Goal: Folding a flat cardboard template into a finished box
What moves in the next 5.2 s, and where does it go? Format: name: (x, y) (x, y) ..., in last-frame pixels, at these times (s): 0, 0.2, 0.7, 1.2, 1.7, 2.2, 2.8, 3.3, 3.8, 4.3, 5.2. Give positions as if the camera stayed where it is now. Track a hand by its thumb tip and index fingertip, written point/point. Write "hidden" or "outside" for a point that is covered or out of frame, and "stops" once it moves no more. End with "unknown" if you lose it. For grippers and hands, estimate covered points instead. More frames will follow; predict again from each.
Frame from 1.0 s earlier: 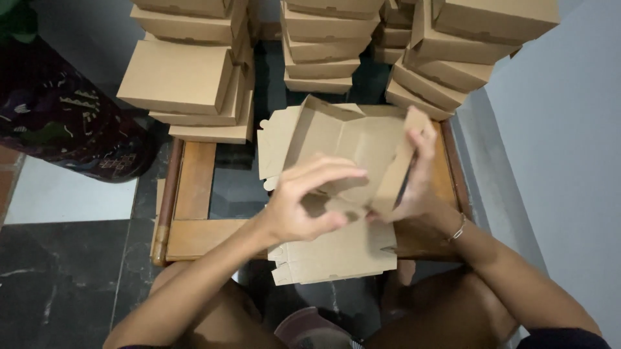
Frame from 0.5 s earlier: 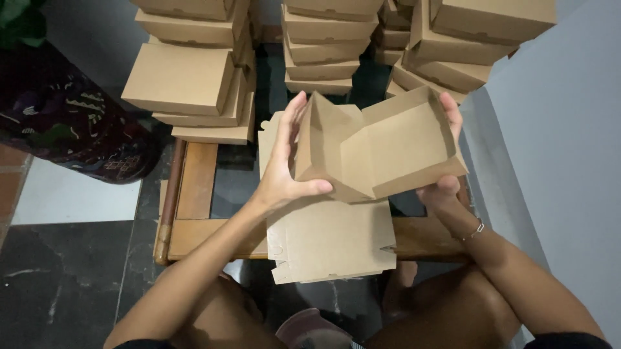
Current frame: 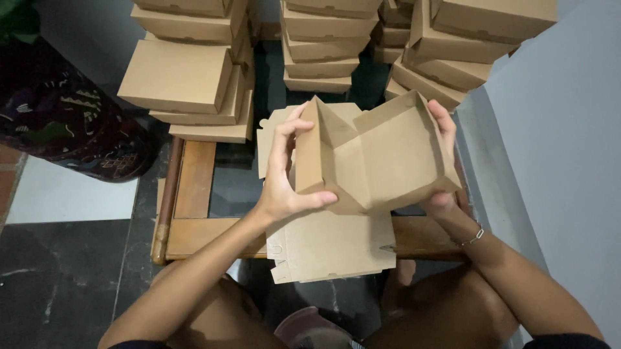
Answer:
brown cardboard clamshell box: (374, 155) (371, 158) (364, 164) (353, 182) (352, 189) (353, 188) (348, 169) (347, 157) (345, 157) (345, 149) (351, 144)
left hand: (340, 201)/(315, 124) (347, 212)/(327, 134) (347, 219)/(336, 149) (350, 228)/(344, 170) (351, 232)/(347, 178) (352, 235)/(348, 179) (356, 185)/(340, 141) (339, 178)/(311, 105) (335, 169)/(306, 118) (277, 156)/(299, 110) (305, 143)/(298, 107)
right hand: (443, 204)/(432, 99) (430, 214)/(427, 105) (408, 234)/(418, 120) (374, 251)/(384, 147) (361, 245)/(372, 158) (361, 243)/(374, 155) (349, 217)/(376, 131) (364, 180)/(387, 112) (368, 171)/(391, 112) (370, 195)/(392, 117) (376, 159)/(404, 113)

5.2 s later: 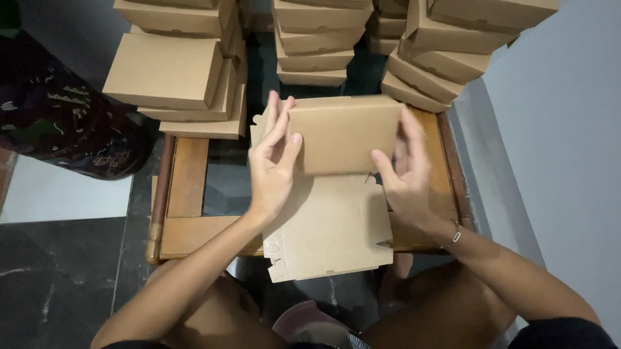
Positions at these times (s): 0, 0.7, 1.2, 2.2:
brown cardboard clamshell box: (344, 136) (334, 147) (327, 159) (333, 120)
left hand: (298, 135)/(290, 98) (277, 119)/(283, 113) (288, 120)/(268, 109) (308, 148)/(291, 107)
right hand: (371, 151)/(399, 103) (407, 133)/(405, 140) (369, 148)/(357, 144) (353, 177)/(377, 107)

